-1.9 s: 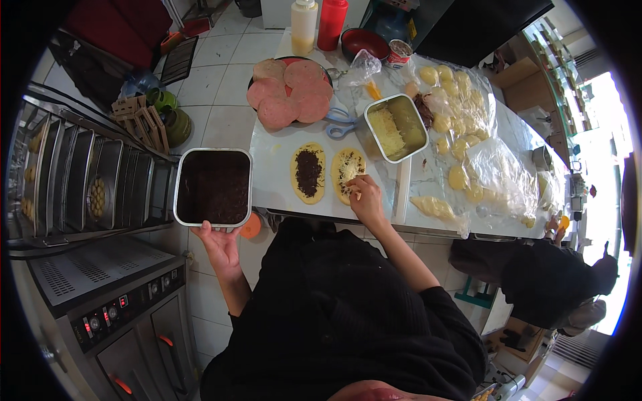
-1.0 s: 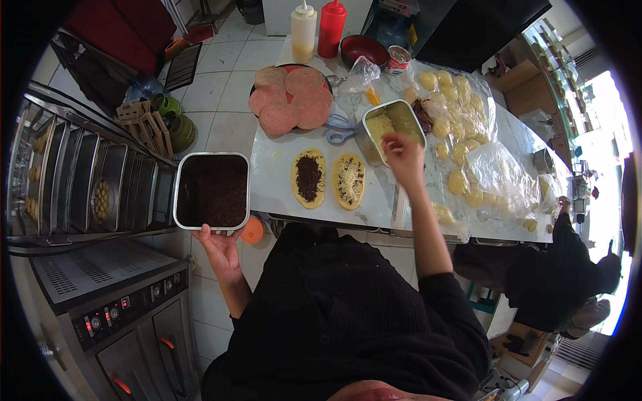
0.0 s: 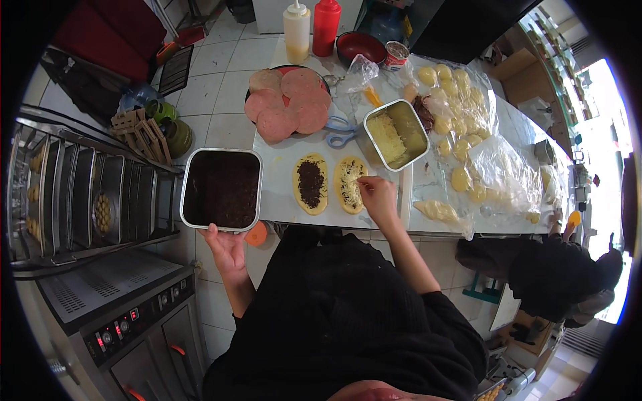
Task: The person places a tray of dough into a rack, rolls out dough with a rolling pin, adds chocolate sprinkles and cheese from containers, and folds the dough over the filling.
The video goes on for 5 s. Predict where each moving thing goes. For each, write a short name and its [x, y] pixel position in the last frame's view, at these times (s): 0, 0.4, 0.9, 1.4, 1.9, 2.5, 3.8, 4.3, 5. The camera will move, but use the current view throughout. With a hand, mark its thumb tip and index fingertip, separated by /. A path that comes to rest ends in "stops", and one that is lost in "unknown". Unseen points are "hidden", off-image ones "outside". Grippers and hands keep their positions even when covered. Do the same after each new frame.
metal container of chocolate sprinkles: [222, 189] [225, 167] [280, 137] [494, 301] [520, 344] [538, 345] [559, 324] [562, 318] [566, 315]
metal container of grated cheese: [395, 135] [395, 135] [419, 147] [491, 346] [482, 371] [491, 389] [544, 356] [547, 349] [547, 347]
left hand: [209, 226]/[206, 206] [206, 201]/[212, 181] [243, 168]/[258, 143] [477, 299]/[479, 285] [520, 339]/[516, 334] [539, 341]/[535, 338] [557, 325]/[555, 320] [561, 318]/[559, 315] [565, 315]/[563, 312]
right hand: [361, 187]/[360, 183] [376, 174]/[387, 176] [433, 174]/[443, 163] [482, 359]/[488, 359] [478, 380]/[478, 382] [491, 394]/[491, 396] [545, 361]/[545, 362] [547, 354]/[548, 354] [549, 352]/[550, 351]

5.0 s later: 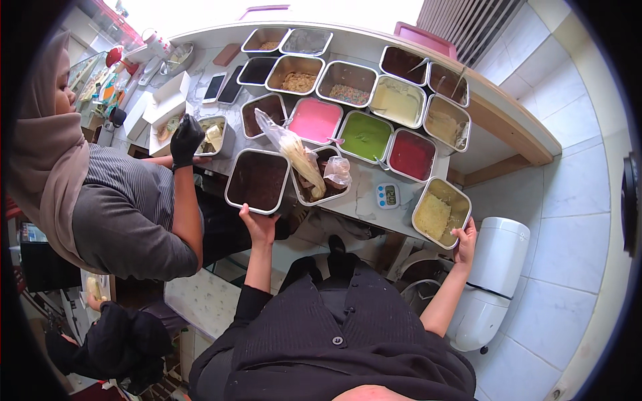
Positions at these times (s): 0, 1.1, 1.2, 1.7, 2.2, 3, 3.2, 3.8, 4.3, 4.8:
metal container of chocolate sprinkles: [258, 181] [266, 166] [266, 166] [266, 166] [266, 166] hidden hidden hidden hidden hidden
left hand: [243, 205]/[255, 190] [250, 198]/[256, 195] [256, 214]/[258, 211] [259, 325]/[260, 325] [279, 384]/[283, 381] outside outside outside outside outside
right hand: [455, 230]/[460, 217] [448, 224]/[451, 218] [456, 222]/[454, 221] [413, 252]/[401, 262] [190, 388]/[202, 381] [209, 392]/[209, 389] outside outside outside outside

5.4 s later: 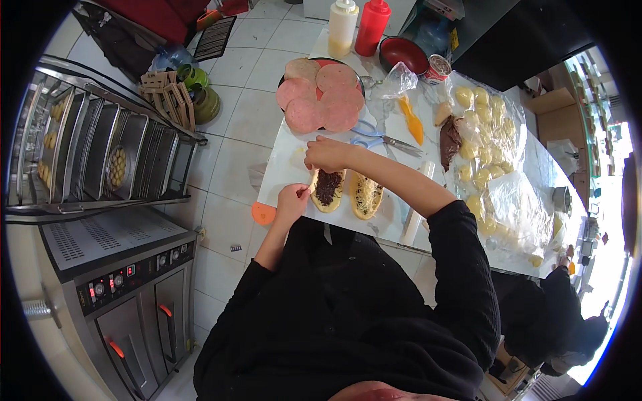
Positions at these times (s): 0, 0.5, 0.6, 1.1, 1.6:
left hand: [308, 190]/[305, 185] [341, 198]/[339, 192] [344, 202]/[344, 195] [336, 172]/[335, 166] [339, 161]/[337, 153]
right hand: [319, 168]/[315, 170] [352, 172]/[350, 172] [354, 173]/[351, 172] [346, 171]/[347, 167] [348, 169]/[349, 165]

